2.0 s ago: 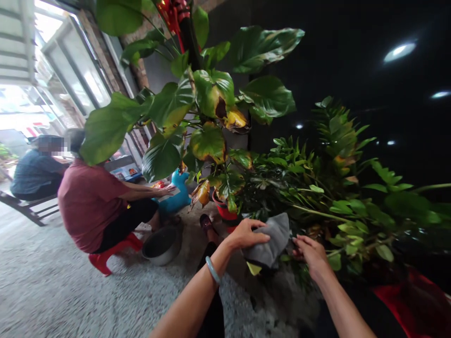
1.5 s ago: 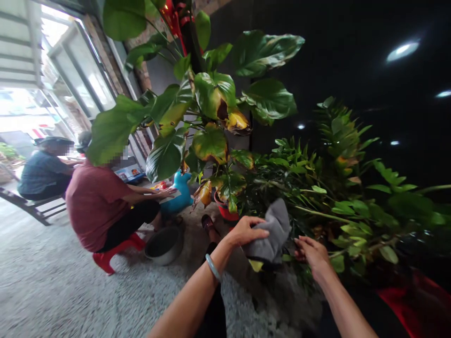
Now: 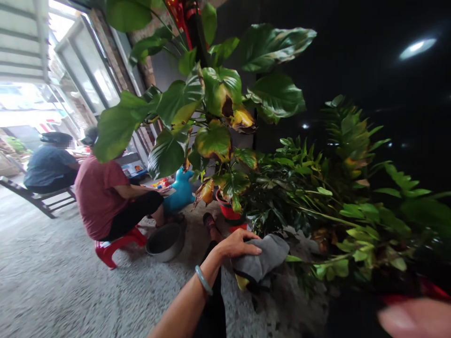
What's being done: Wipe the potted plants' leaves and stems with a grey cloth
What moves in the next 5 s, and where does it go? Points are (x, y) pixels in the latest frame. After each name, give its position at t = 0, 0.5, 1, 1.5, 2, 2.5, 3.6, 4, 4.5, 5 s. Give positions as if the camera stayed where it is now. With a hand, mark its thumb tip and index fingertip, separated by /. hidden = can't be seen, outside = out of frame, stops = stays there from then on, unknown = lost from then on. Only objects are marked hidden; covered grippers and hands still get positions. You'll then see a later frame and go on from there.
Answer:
grey cloth with yellow underside: (261, 259) (262, 258) (256, 252) (260, 245) (254, 257) (257, 225) (254, 230) (254, 228) (253, 232) (256, 227)
left hand: (262, 253)/(264, 245) (263, 254)/(264, 246) (257, 249)/(259, 242) (259, 240)/(260, 234) (254, 251)/(255, 244) (258, 222)/(254, 213) (253, 222)/(252, 216) (254, 223)/(253, 216) (255, 226)/(254, 219) (258, 226)/(254, 227)

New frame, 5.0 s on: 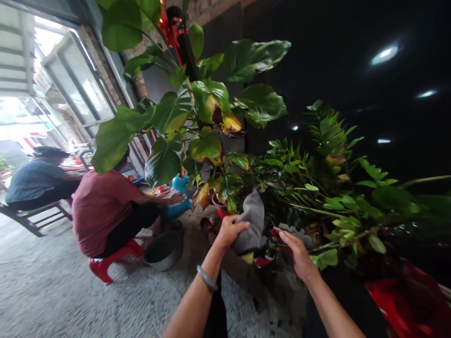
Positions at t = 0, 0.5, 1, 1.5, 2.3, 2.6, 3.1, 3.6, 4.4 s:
grey cloth with yellow underside: (249, 225) (242, 217) (252, 204) (249, 241) (258, 214) (261, 236) (259, 230) (259, 213) (261, 215)
left hand: (252, 224)/(248, 226) (243, 216)/(239, 217) (248, 208)/(246, 207) (249, 239)/(247, 238) (256, 213)/(255, 210) (261, 231)/(262, 227) (258, 229)/(259, 225) (257, 215)/(258, 211) (259, 215)/(261, 210)
right hand: (279, 232)/(272, 229) (277, 233)/(271, 229) (274, 234)/(269, 231) (299, 222)/(298, 218) (291, 232)/(286, 234) (288, 229)/(283, 232) (290, 227)/(285, 232) (287, 228)/(284, 231) (296, 228)/(291, 232)

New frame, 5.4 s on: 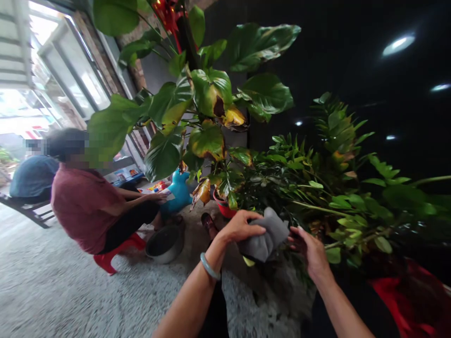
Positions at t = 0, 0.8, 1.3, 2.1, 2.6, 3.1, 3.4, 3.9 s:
grey cloth with yellow underside: (264, 236) (263, 194) (258, 237) (285, 252) (266, 260) (271, 258) (268, 236) (249, 193)
left hand: (264, 230)/(267, 224) (260, 204)/(261, 197) (258, 231)/(258, 229) (282, 248)/(277, 241) (252, 234)/(249, 231) (245, 212)/(244, 206) (245, 210)/(245, 203) (241, 212)/(240, 208)
right hand: (295, 227)/(291, 229) (295, 228)/(293, 227) (289, 233)/(290, 234) (284, 252)/(290, 248) (274, 243)/(272, 255) (278, 242)/(273, 251) (270, 237)/(273, 235) (247, 201)/(252, 200)

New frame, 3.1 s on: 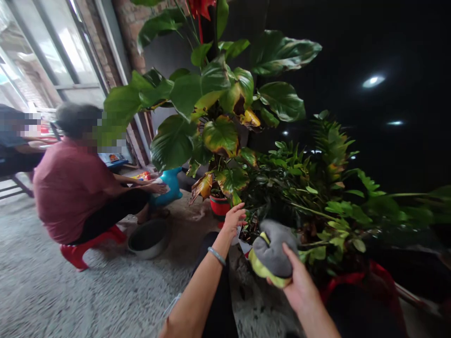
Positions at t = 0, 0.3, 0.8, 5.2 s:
grey cloth with yellow underside: (273, 252) (274, 232) (256, 191) (260, 212)
right hand: (282, 238)/(275, 246) (279, 232)/(278, 231) (256, 198)/(258, 198) (260, 209)/(260, 207)

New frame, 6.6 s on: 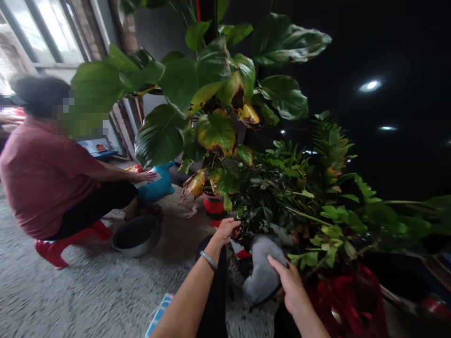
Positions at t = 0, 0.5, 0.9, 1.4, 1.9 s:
grey cloth with yellow underside: (264, 269) (262, 246) (271, 205) (263, 190) (248, 245)
left hand: (244, 221)/(238, 227) (245, 220)/(237, 226) (243, 218)/(236, 225) (242, 220)/(237, 226) (228, 213)/(227, 211)
right hand: (272, 248)/(273, 249) (271, 234)/(270, 237) (269, 215)/(271, 213) (261, 203)/(262, 201) (250, 244)/(249, 242)

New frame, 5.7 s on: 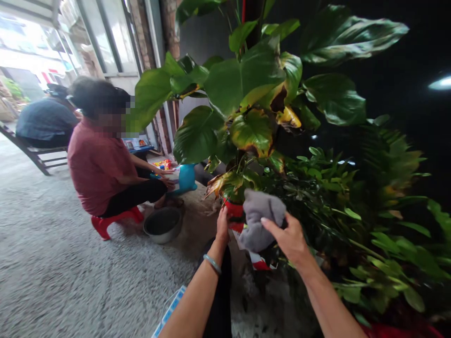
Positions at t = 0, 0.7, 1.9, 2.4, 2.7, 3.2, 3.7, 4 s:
grey cloth with yellow underside: (261, 220) (280, 203) (295, 246) (286, 257) (314, 219) (343, 224) (356, 230) (305, 289)
right hand: (262, 220)/(261, 214) (281, 218)/(281, 215) (301, 246)/(297, 236) (293, 255)/(291, 249) (311, 238)/(311, 235) (334, 238)/(334, 238) (348, 247)/(348, 244) (320, 276)/(317, 276)

